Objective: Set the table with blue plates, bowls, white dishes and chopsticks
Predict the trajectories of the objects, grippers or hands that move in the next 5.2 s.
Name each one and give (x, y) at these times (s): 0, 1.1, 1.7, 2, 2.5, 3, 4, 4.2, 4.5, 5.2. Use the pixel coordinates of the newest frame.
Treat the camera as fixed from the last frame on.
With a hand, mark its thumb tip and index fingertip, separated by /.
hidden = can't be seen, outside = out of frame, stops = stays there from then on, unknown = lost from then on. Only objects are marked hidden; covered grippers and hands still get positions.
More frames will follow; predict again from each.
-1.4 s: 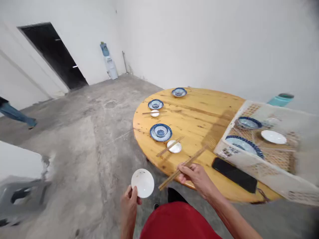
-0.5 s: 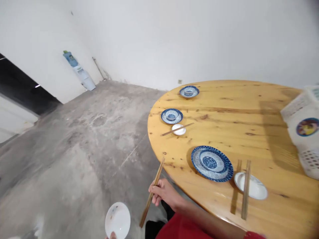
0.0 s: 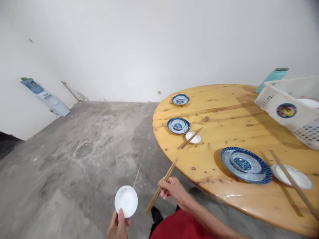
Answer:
small white dish: (126, 201) (122, 121) (142, 101) (154, 100) (172, 104) (180, 105) stops
pair of wooden chopsticks: (162, 185) (136, 115) (144, 110) (152, 106) (166, 103) (168, 100) (173, 102) (178, 100) (181, 100) (183, 103)
left hand: (119, 203)/(123, 211) (118, 123)/(118, 128) (140, 102)/(138, 105) (152, 101)/(149, 102) (170, 105)/(168, 105) (178, 106)/(175, 106) (173, 102)/(169, 104) (171, 99)/(168, 102) (173, 101)/(170, 103) (175, 105)/(173, 107)
right hand: (158, 183)/(160, 187) (135, 115)/(136, 119) (143, 109)/(144, 112) (151, 105)/(151, 108) (164, 101)/(164, 106) (168, 99)/(166, 104) (172, 101)/(171, 102) (175, 101)/(174, 102) (177, 103)/(176, 102) (175, 105)/(173, 107)

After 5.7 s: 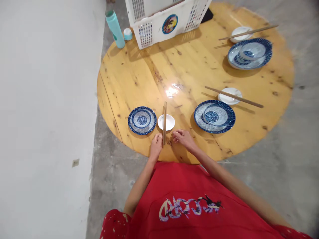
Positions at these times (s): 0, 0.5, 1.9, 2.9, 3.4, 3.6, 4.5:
left hand: (161, 134)/(163, 137) (144, 131)/(149, 134) (142, 130)/(145, 131) (145, 150)/(146, 150) (141, 148)/(142, 147) (140, 152)/(142, 152) (160, 140)/(161, 146)

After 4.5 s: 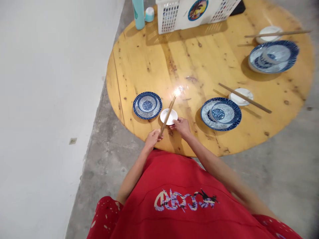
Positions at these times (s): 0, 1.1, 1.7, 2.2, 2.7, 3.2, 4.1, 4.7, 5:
left hand: (161, 128)/(162, 134) (161, 132)/(162, 136) (161, 131)/(162, 135) (163, 132)/(162, 136) (165, 129)/(163, 135) (158, 128)/(157, 128) (269, 168)/(266, 168) (318, 150)/(312, 152) outside
right hand: (172, 121)/(172, 120) (172, 121)/(171, 121) (172, 121)/(171, 121) (175, 117)/(175, 119) (166, 114)/(170, 117) (170, 111)/(173, 117) (279, 186)/(267, 188) outside outside

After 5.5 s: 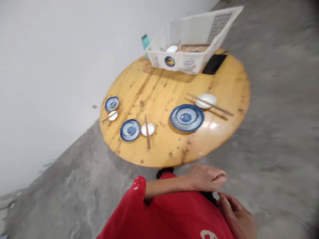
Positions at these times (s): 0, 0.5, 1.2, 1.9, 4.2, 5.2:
blue patterned plate: hidden (192, 54) (192, 54) (192, 54) outside (257, 217)
left hand: (225, 181)/(227, 182) outside outside (224, 35)/(218, 39) outside/(294, 89) outside
right hand: (221, 196)/(218, 198) outside outside outside (298, 56)/(301, 60) (237, 188)/(240, 179)

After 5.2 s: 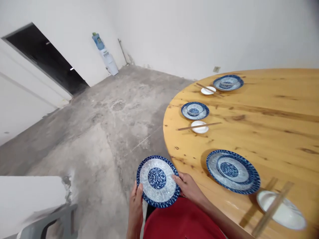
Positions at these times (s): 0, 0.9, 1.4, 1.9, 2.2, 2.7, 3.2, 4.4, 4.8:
blue patterned plate: (158, 180) (141, 113) (153, 87) (175, 75) (190, 64) (217, 56) (259, 48) outside outside
left hand: (142, 185)/(142, 180) (133, 105)/(137, 109) (147, 82)/(148, 85) (171, 67)/(172, 71) (189, 55)/(190, 59) (220, 46)/(221, 52) (274, 33)/(270, 42) outside outside
right hand: (171, 176)/(177, 185) (145, 111)/(146, 116) (160, 84)/(159, 87) (180, 73)/(178, 76) (193, 61)/(190, 65) (217, 54)/(212, 59) (254, 48)/(246, 52) outside outside/(317, 69)

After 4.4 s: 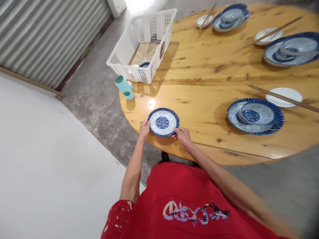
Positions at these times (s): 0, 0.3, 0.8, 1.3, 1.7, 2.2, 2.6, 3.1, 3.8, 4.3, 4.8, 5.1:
blue patterned plate: (163, 122) (164, 120) (165, 119) (165, 119) (164, 118) stops
right hand: (172, 127)/(173, 131) (172, 127)/(172, 130) (172, 126)/(172, 129) (178, 126)/(177, 132) (175, 127)/(174, 131) (176, 127)/(175, 131) (177, 128)/(174, 131) (173, 127)/(173, 130) (177, 132)/(177, 135) (183, 141)/(184, 144) (190, 146)/(189, 149) (189, 148)/(189, 151)

